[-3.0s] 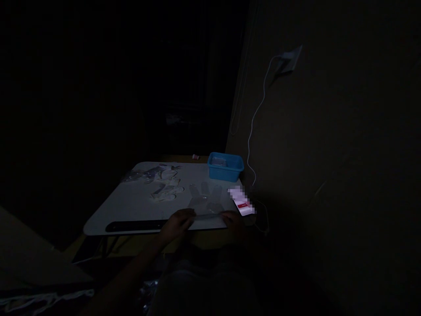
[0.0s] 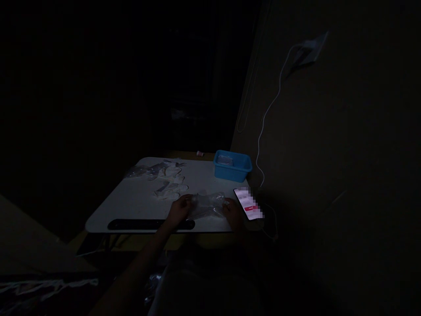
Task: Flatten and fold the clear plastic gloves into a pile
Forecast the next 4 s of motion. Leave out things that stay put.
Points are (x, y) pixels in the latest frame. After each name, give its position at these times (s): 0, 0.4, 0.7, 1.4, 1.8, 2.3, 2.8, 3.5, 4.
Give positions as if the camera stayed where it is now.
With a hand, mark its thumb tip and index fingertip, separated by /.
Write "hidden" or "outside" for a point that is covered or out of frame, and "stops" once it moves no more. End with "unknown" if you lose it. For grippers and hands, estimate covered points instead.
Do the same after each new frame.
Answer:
left hand: (193, 202)/(194, 197) (193, 202)/(195, 201) (193, 202)/(195, 201) (192, 202)/(195, 201) (192, 202)/(195, 201) (192, 202)/(194, 201) (195, 204)/(196, 199) (197, 209)/(200, 209) (198, 218)/(196, 203)
right hand: (224, 205)/(223, 199) (223, 207)/(222, 200) (221, 211)/(221, 198) (221, 211)/(222, 197) (219, 214)/(219, 200) (219, 217)/(219, 201) (221, 215)/(221, 199) stops

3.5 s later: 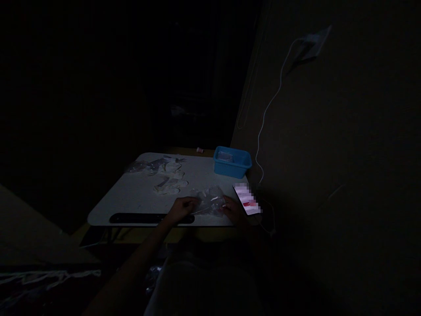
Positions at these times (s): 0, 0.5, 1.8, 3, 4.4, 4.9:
left hand: (196, 204)/(199, 204) (197, 213)/(195, 198) (196, 207)/(200, 200) (196, 207)/(194, 194) (195, 209)/(199, 200) (197, 210)/(198, 199)
right hand: (220, 208)/(218, 198) (220, 207)/(218, 199) (223, 204)/(224, 193) (222, 206)/(222, 194) (224, 202)/(223, 193) (228, 206)/(225, 196)

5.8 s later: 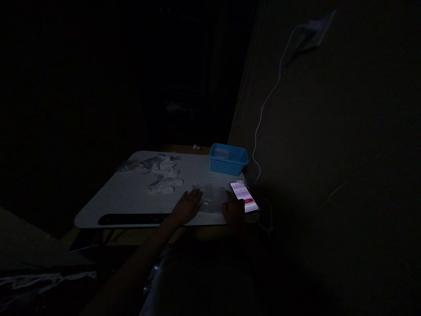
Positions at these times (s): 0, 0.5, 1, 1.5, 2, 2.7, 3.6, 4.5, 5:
clear plastic glove: (210, 198) (212, 198) (207, 195) stops
left hand: (201, 203)/(203, 193) (202, 205)/(202, 193) (193, 203)/(194, 192) (194, 204)/(198, 194) (195, 205)/(196, 192) (196, 205)/(194, 193) (190, 196)/(192, 190) (206, 200)/(202, 189) (198, 196)/(195, 187)
right hand: (226, 202)/(226, 191) (231, 209)/(230, 200) (218, 211)/(219, 200) (202, 205)/(202, 193) (208, 206)/(213, 195) (209, 198)/(215, 187) stops

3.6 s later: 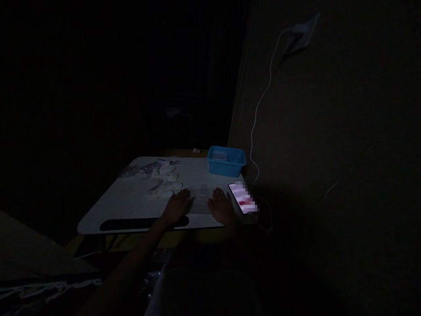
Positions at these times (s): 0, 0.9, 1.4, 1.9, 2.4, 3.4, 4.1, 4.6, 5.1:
left hand: (189, 200)/(191, 194) (205, 203)/(201, 192) (196, 200)/(194, 190) (196, 200)/(194, 190) (196, 200)/(194, 190) (195, 199)/(190, 191) (212, 198)/(217, 192) (207, 200)/(205, 190) (197, 198)/(194, 190)
right hand: (209, 201)/(213, 191) (208, 200)/(213, 191) (209, 200)/(213, 192) (202, 197)/(204, 187) (208, 199)/(211, 190) (211, 198)/(215, 190) stops

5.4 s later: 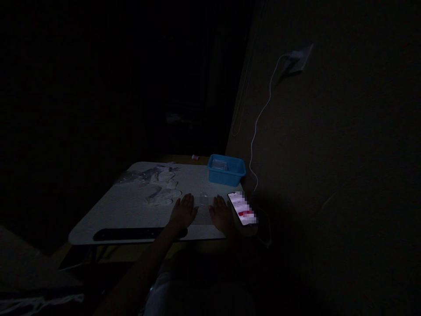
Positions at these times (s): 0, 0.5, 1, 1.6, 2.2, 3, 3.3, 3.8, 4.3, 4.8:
left hand: (196, 207)/(194, 197) (195, 208)/(193, 198) (196, 207)/(193, 197) (196, 207)/(194, 197) (196, 207)/(193, 197) (210, 209)/(213, 200) (206, 209)/(206, 200) (194, 207)/(194, 199) unknown
right hand: (211, 206)/(214, 199) (199, 205)/(201, 196) (205, 208)/(209, 198) (208, 208)/(212, 198) (210, 208)/(212, 199) (211, 209)/(212, 199) (210, 208)/(212, 198) (211, 208)/(212, 199) (215, 205)/(216, 195) (195, 209)/(197, 199)

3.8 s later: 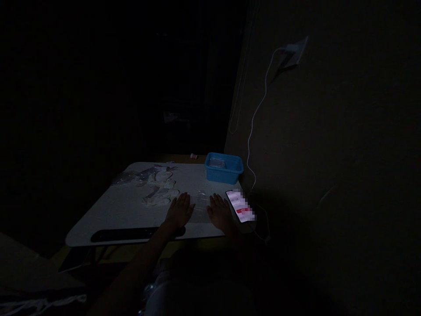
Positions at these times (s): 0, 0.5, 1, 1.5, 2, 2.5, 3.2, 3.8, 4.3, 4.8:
right hand: (209, 207)/(210, 197) (213, 203)/(214, 193) (193, 207)/(195, 198) (208, 205)/(211, 196) stops

